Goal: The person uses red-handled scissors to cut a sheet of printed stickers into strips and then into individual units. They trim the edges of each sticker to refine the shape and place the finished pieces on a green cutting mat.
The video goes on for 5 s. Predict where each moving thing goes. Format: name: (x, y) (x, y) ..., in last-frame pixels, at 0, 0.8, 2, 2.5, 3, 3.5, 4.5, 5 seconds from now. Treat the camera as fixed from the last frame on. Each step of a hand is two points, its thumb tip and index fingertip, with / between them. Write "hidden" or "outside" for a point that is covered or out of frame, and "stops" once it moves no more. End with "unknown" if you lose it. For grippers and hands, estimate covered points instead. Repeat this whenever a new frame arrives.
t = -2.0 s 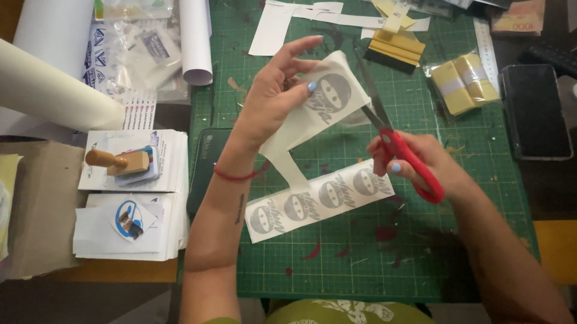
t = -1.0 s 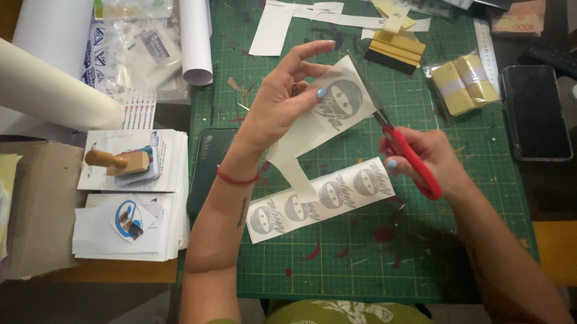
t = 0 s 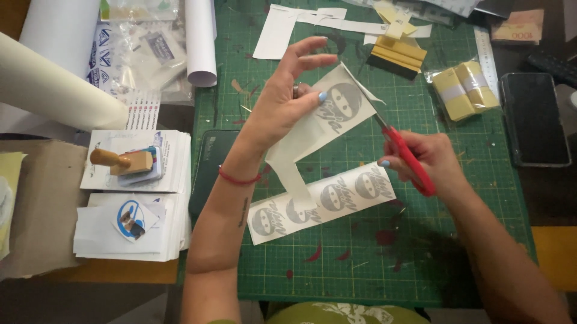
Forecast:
red-handled scissors: (389, 132) (379, 138) (386, 138) (390, 143) (393, 143) (393, 144) (387, 143) (387, 145)
single ninja sticker: (339, 106) (330, 114) (330, 121) (330, 125) (333, 127) (330, 130) (334, 134) (331, 136)
left hand: (323, 95)/(324, 45) (313, 107)/(318, 61) (311, 117)/(331, 75) (312, 125)/(335, 84) (316, 125)/(341, 86) (315, 123)/(343, 94) (326, 121)/(346, 85) (322, 123)/(342, 87)
right hand: (382, 160)/(387, 161) (375, 164)/(379, 162) (383, 171)/(386, 170) (386, 171)/(386, 176) (399, 173)/(391, 171) (402, 173)/(387, 167) (390, 174)/(385, 171) (386, 178)/(389, 174)

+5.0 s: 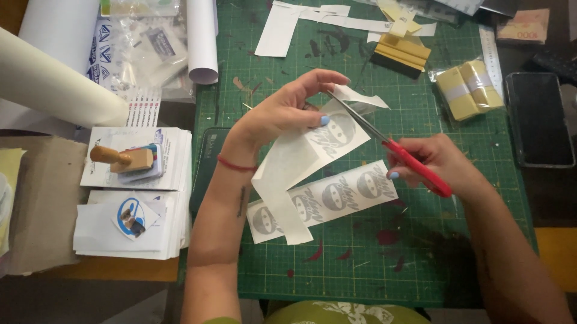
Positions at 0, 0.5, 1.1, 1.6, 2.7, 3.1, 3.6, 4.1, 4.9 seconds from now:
red-handled scissors: (389, 144) (399, 139) (417, 120) (423, 111) (381, 76) (421, 63) (387, 92) (472, 54) (363, 96)
single ninja sticker: (334, 134) (333, 137) (304, 98) (306, 89) (337, 73) (356, 49) (339, 82) (294, 48) (314, 42)
small flat white paper offcut: (361, 95) (371, 95) (305, 58) (286, 57) (294, 28) (253, 82) stops
small folded translucent paper offcut: hidden (356, 110) (300, 77) hidden hidden hidden (220, 85) stops
left hand: (325, 121)/(346, 84) (326, 123)/(347, 91) (290, 91)/(291, 50) (291, 86)/(279, 32) (304, 69)/(293, 33) (252, 63)/(241, 41) (328, 80)/(327, 57) (285, 54)/(282, 49) (305, 52)/(300, 46)
right hand: (388, 177)/(392, 173) (397, 169)/(397, 170) (412, 149)/(402, 151) (414, 138)/(391, 127) (356, 104)/(364, 89) (381, 93)/(396, 70) (373, 111)/(378, 92) (416, 67)/(443, 43) (348, 123)/(340, 111)

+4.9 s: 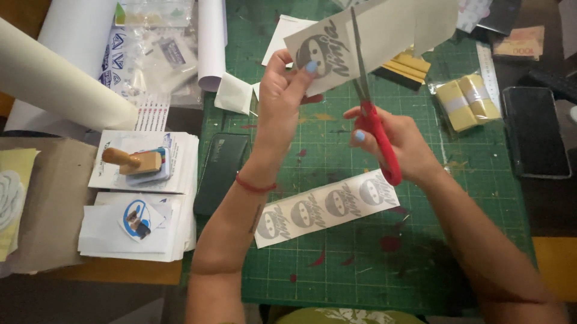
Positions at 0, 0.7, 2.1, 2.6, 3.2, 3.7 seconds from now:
red-handled scissors: (368, 108) (372, 106) (375, 108) (379, 105) (394, 93) (371, 136)
single ninja sticker: (323, 56) (331, 62) (333, 66) (283, 39) (298, 54) (353, 100)
long blank backing paper offcut: hidden hidden hidden (333, 85) (378, 55) (366, 86)
left hand: (314, 65)/(308, 59) (324, 71)/(319, 64) (325, 76)/(319, 68) (280, 52)/(278, 50) (291, 63)/(296, 55) (341, 106)/(339, 101)
right hand: (353, 133)/(344, 121) (357, 132)/(353, 126) (356, 130)/(359, 135) (376, 132)/(377, 138) (382, 117)/(390, 113) (365, 156)/(379, 159)

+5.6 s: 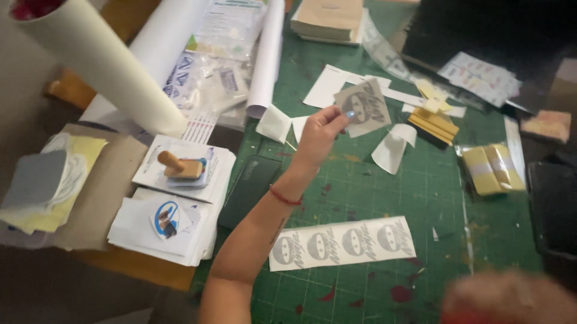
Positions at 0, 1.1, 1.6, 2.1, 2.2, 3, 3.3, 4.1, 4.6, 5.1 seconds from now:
red-handled scissors: hidden (453, 145) (408, 156) (385, 165) (385, 164) (397, 155) (394, 156) (399, 157) (441, 138) (435, 140)
single ninja sticker: (362, 107) (396, 165) (355, 111) (360, 108) (363, 108) (376, 122) (372, 118) (375, 116) (365, 112) (366, 112)
left hand: (350, 115)/(349, 125) (385, 167)/(389, 168) (352, 119)/(350, 129) (355, 113)/(356, 132) (358, 115)/(361, 133) (379, 125)/(381, 134) (373, 120)/(377, 127) (375, 122)/(383, 124) (363, 120)/(366, 123) (361, 118)/(362, 139)
right hand: (548, 313)/(520, 322) (421, 163)/(432, 148) (396, 170)/(381, 157) (372, 180)/(362, 160) (372, 179)/(361, 160) (379, 169)/(370, 154) (377, 171)/(369, 155) (384, 167)/(372, 153) (430, 148)/(404, 136) (423, 150)/(399, 141)

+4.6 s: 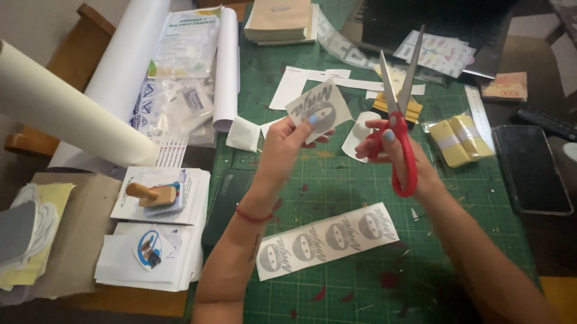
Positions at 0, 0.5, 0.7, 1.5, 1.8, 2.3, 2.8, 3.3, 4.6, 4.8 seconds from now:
red-handled scissors: (398, 121) (392, 124) (386, 128) (380, 132) (377, 132) (367, 141) (365, 145) (360, 148) (369, 149) (375, 160)
single ninja sticker: (318, 111) (318, 110) (319, 109) (324, 109) (325, 111) (325, 111) (325, 109) (333, 113) (326, 107) (330, 108)
left hand: (316, 119)/(323, 121) (314, 117)/(321, 136) (316, 118)/(323, 141) (317, 118)/(329, 142) (320, 120)/(326, 144) (322, 120)/(324, 138) (322, 118)/(329, 116) (329, 125)/(335, 119) (318, 118)/(332, 137) (322, 118)/(334, 142)
right hand: (387, 133)/(365, 126) (381, 136)/(361, 131) (375, 140)/(358, 136) (368, 145)/(353, 143) (364, 145)/(352, 149) (355, 158)/(348, 150) (356, 157)/(343, 156) (352, 161)/(341, 161) (356, 162)/(346, 149) (359, 179)/(354, 158)

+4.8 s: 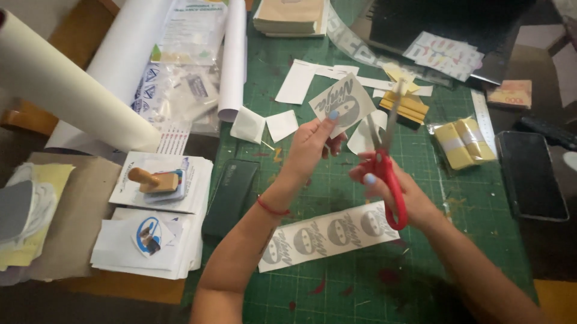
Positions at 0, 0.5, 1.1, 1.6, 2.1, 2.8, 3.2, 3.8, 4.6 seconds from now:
red-handled scissors: (382, 159) (385, 158) (391, 149) (371, 158) (375, 154) (378, 151) (379, 149) (379, 149) (386, 146)
single ninja sticker: (342, 104) (345, 106) (357, 115) (342, 118) (351, 123) (351, 123) (348, 122) (342, 117) (357, 131)
left hand: (334, 114)/(344, 139) (342, 122)/(353, 138) (356, 132)/(365, 152) (343, 131)/(354, 145) (354, 139)/(363, 151) (353, 137)/(364, 151) (352, 135)/(361, 150) (339, 130)/(346, 142) (349, 134)/(348, 148)
right hand: (365, 177)/(361, 156) (373, 172)/(363, 160) (378, 164)/(363, 157) (364, 166)/(350, 172) (365, 163)/(358, 171) (363, 164)/(364, 177) (366, 165)/(369, 175) (365, 166)/(369, 175) (373, 161)/(371, 161)

